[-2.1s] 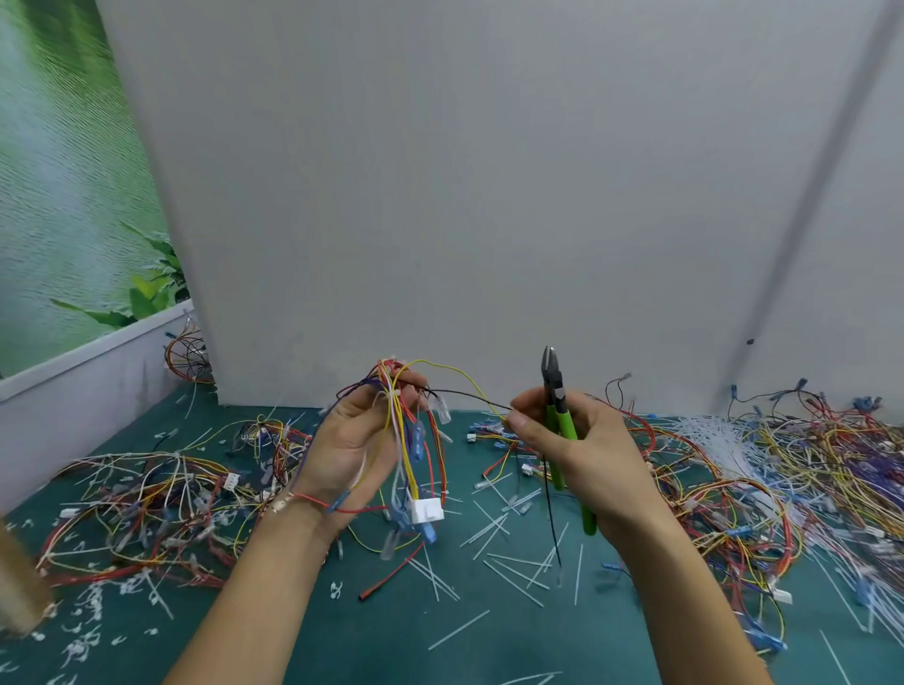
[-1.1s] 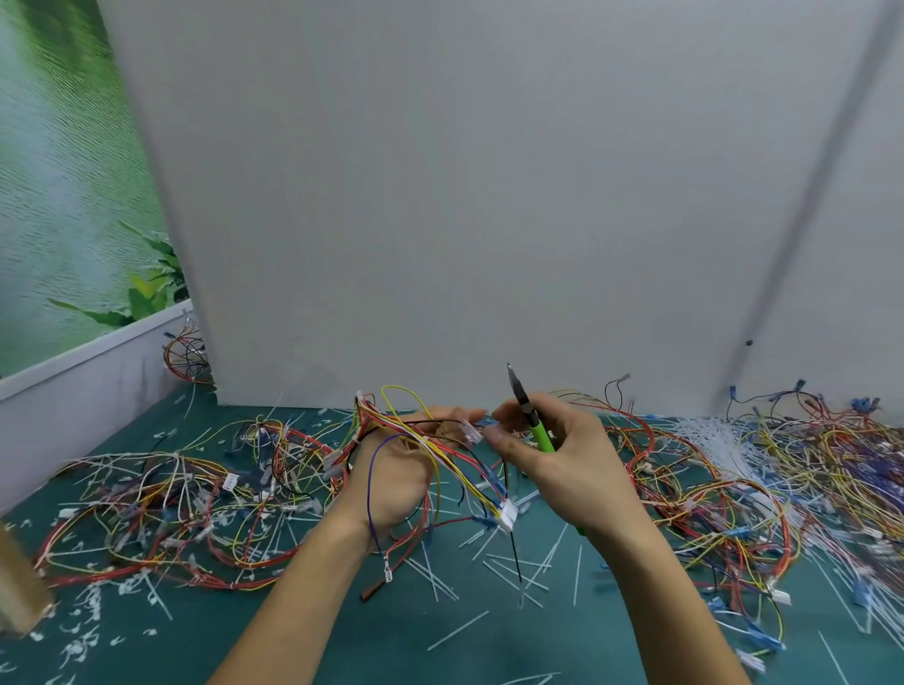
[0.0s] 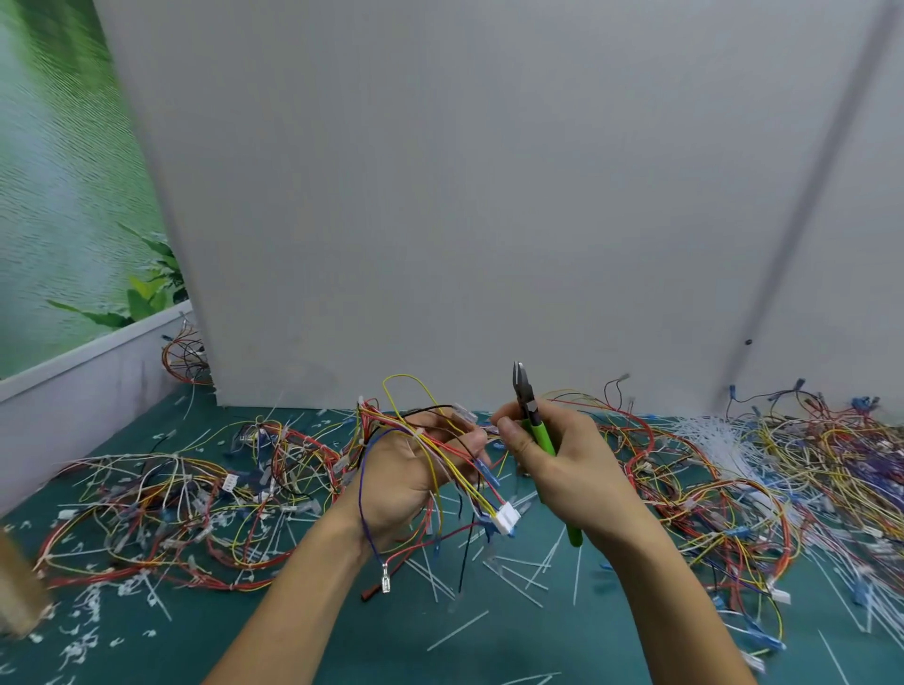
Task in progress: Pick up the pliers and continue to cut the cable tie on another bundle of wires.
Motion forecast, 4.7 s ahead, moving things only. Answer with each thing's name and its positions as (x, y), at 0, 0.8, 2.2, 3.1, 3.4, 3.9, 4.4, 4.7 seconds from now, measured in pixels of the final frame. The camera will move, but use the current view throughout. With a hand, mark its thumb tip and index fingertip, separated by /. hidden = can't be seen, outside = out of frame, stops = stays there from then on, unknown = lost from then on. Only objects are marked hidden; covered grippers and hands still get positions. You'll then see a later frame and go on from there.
green-handled cutting pliers: (541, 438) (548, 434) (494, 447) (493, 459) (492, 460) (484, 453) (485, 461) (483, 460)
multicolored wire harness: (421, 442) (420, 442) (376, 424) (383, 424) stops
left hand: (488, 438)/(480, 435) (480, 432)/(474, 433) (418, 407)/(409, 381) (422, 412)/(417, 391) (432, 413)/(434, 404) (427, 415)/(431, 400) (434, 410)/(436, 412) (433, 411)/(438, 409)
right hand: (500, 422)/(494, 430) (508, 408)/(508, 415) (474, 472)/(460, 446) (471, 469)/(475, 478) (468, 469)/(461, 480) (459, 465)/(459, 477) (456, 478)/(464, 486) (458, 482)/(462, 488)

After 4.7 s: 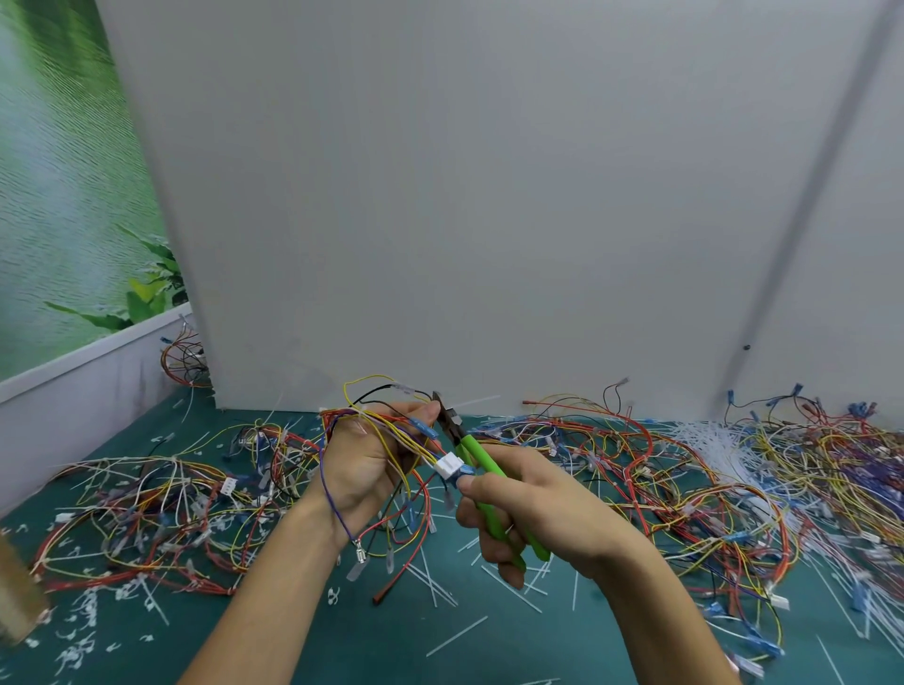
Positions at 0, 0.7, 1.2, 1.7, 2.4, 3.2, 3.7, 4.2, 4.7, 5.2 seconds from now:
right hand: (458, 487)/(462, 493) (456, 488)/(464, 496) (459, 492)/(466, 498) (450, 502)/(459, 498) (456, 504)/(468, 500) (452, 502)/(461, 498) (457, 495)/(466, 501) (451, 502)/(458, 499) (454, 508)/(459, 504) (451, 488)/(468, 501)

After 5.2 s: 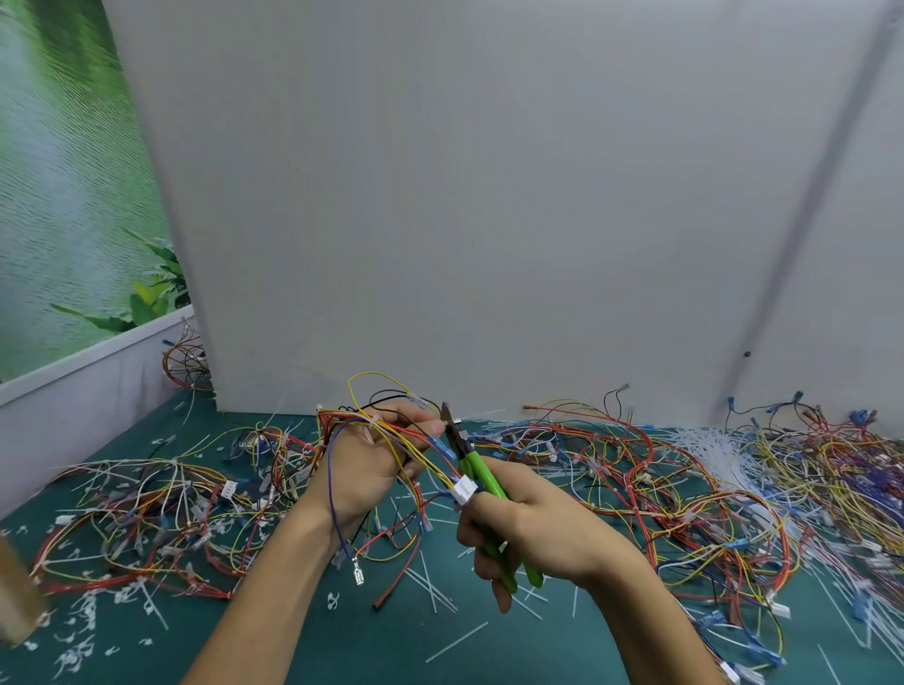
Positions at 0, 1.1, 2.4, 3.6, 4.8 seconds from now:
green-handled cutting pliers: (486, 479) (485, 480) (484, 480) (486, 485) (492, 563)
multicolored wire harness: (395, 435) (395, 433) (396, 433) (396, 432) (431, 447)
left hand: (436, 427)/(436, 428) (434, 426)/(436, 433) (436, 421)/(436, 424) (426, 417)/(431, 415) (479, 452)/(478, 458)
right hand: (452, 493)/(469, 507) (451, 505)/(453, 501) (451, 500)/(462, 499) (449, 491)/(458, 502) (484, 592)/(513, 557)

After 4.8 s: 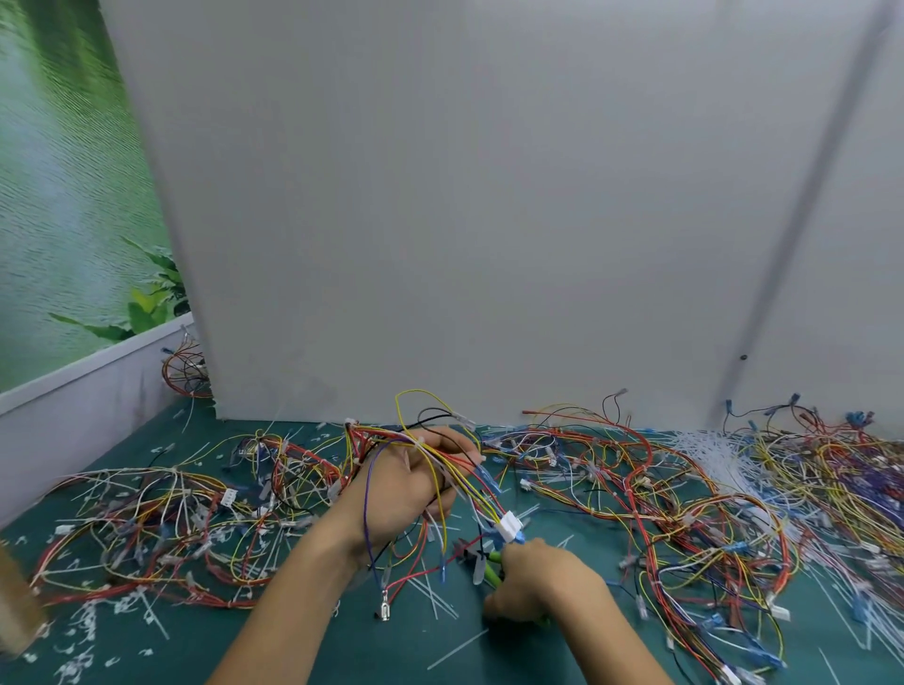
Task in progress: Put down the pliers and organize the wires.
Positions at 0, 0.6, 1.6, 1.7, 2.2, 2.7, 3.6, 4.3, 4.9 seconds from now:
green-handled cutting pliers: (493, 569) (503, 592) stops
multicolored wire harness: (431, 453) (448, 463) (493, 380) (485, 380) (462, 386) (515, 394) (478, 429) (486, 435) (481, 496)
left hand: (479, 458)/(478, 463) (479, 480)/(490, 473) (477, 425)/(485, 404) (449, 400)/(472, 394) (459, 416)/(462, 414) (498, 473)/(479, 398) (441, 402)/(456, 419) (365, 384)/(398, 391) (415, 413)/(426, 402)
right hand: (485, 598)/(514, 562) (516, 451)/(507, 453) (539, 405)/(538, 407) (536, 409)/(535, 407) (516, 434)/(525, 426) (575, 406)/(568, 395) (538, 509)/(516, 429) (566, 440)/(565, 447) (540, 567)/(547, 556)

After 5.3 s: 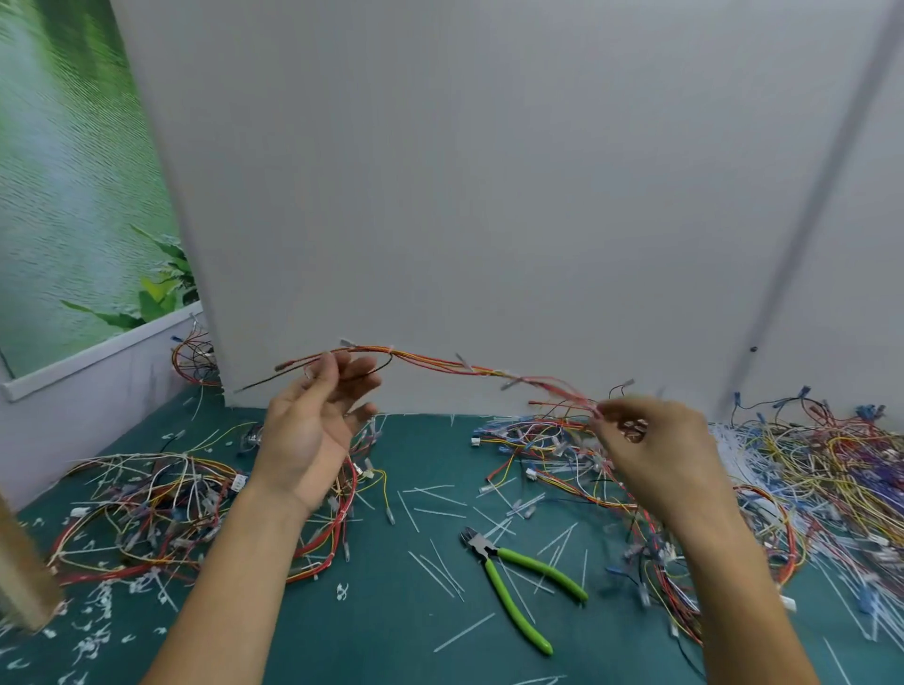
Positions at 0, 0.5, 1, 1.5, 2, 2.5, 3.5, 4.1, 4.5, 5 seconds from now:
multicolored wire harness: (494, 373) (525, 510) (518, 558) (457, 508) (511, 394) (536, 419) (517, 469) (532, 309) (535, 357) (522, 420)
left hand: (332, 357)/(355, 356) (444, 408)/(435, 443) (443, 414)/(419, 417) (372, 403)/(358, 407) (357, 373)/(365, 367) (376, 379)/(370, 362) (332, 369)/(323, 356) (446, 430)/(461, 429) (426, 404)/(441, 396) (340, 388)/(336, 379)
right hand: (592, 419)/(592, 415) (635, 369)/(603, 391) (574, 404)/(565, 409) (505, 615)/(517, 506) (594, 383)/(579, 391) (632, 377)/(625, 359) (610, 396)/(600, 369) (561, 410)/(539, 429) (604, 400)/(590, 398) unknown

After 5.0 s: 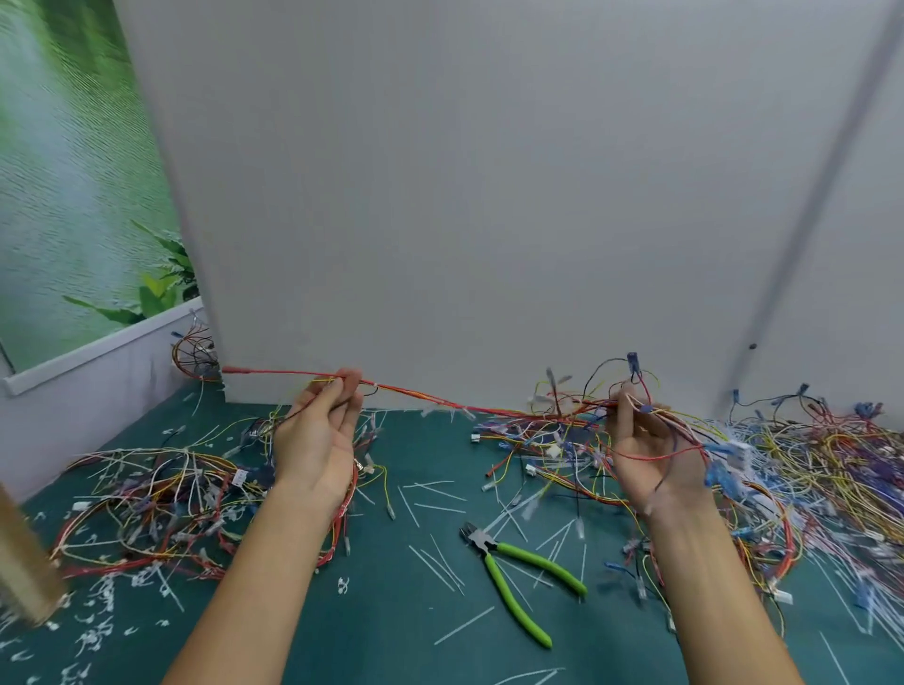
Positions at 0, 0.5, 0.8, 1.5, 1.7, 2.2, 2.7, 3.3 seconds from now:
multicolored wire harness: (523, 415) (514, 426) (508, 458) (510, 378) (518, 329) (541, 339) (666, 329) (653, 533)
left hand: (341, 384)/(337, 374) (344, 384)/(344, 378) (340, 384)/(343, 377) (404, 440)/(376, 395) (427, 451)/(384, 392) (553, 480)/(585, 497) (707, 543)/(726, 557) (565, 535)/(569, 556)

